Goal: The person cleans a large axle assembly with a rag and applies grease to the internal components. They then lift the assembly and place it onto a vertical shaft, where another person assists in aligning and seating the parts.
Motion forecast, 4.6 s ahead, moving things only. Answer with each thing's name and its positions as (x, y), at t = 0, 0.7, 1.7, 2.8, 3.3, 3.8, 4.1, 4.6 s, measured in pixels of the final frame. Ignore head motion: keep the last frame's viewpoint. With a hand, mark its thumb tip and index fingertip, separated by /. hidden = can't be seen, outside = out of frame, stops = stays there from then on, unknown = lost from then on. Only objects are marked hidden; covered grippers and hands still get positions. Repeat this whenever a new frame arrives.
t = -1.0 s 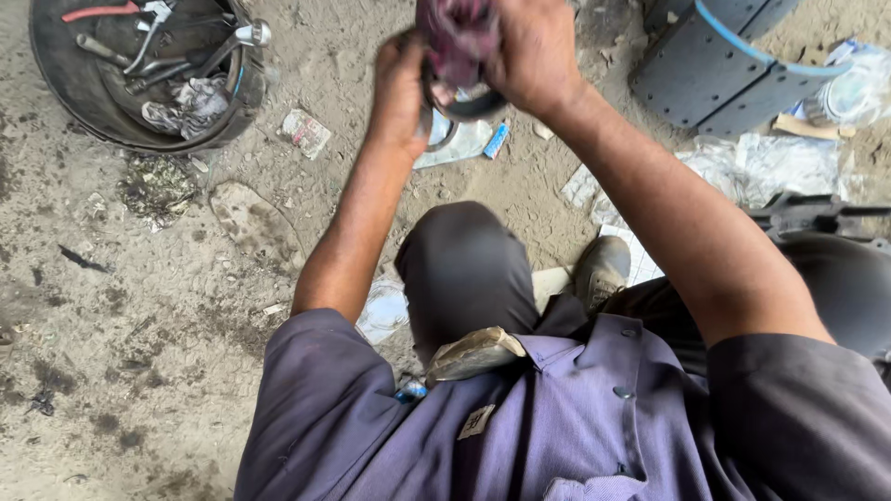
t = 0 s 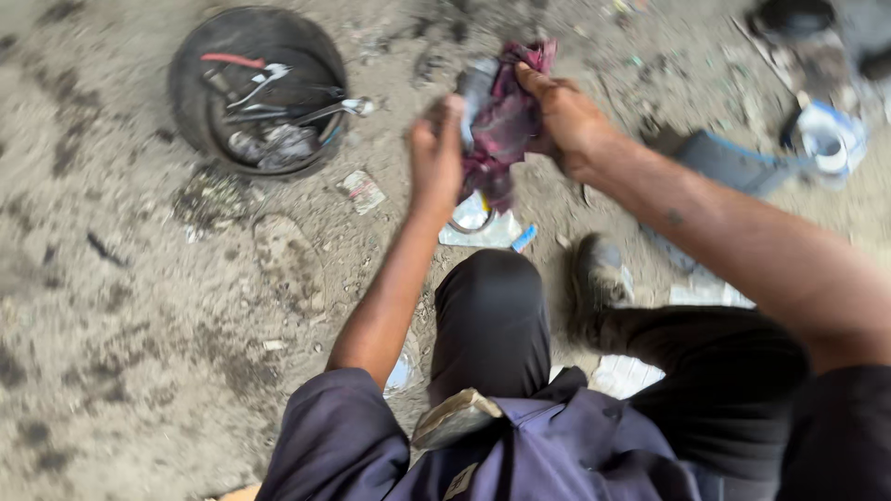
large metal ring: (476, 100) (464, 57) hidden (471, 75) (470, 66) (469, 57) (468, 51) (593, 53)
maroon-pink rag: (507, 122) (512, 69) (451, 19) hidden hidden hidden (480, 67) (586, 87)
left hand: (454, 102)/(467, 109) (388, 37)/(416, 59) (398, 43)/(445, 62) (414, 45)/(443, 43) unknown
right hand: (525, 65)/(516, 83) outside/(485, 20) (447, 70)/(438, 34) (459, 33)/(442, 54) unknown

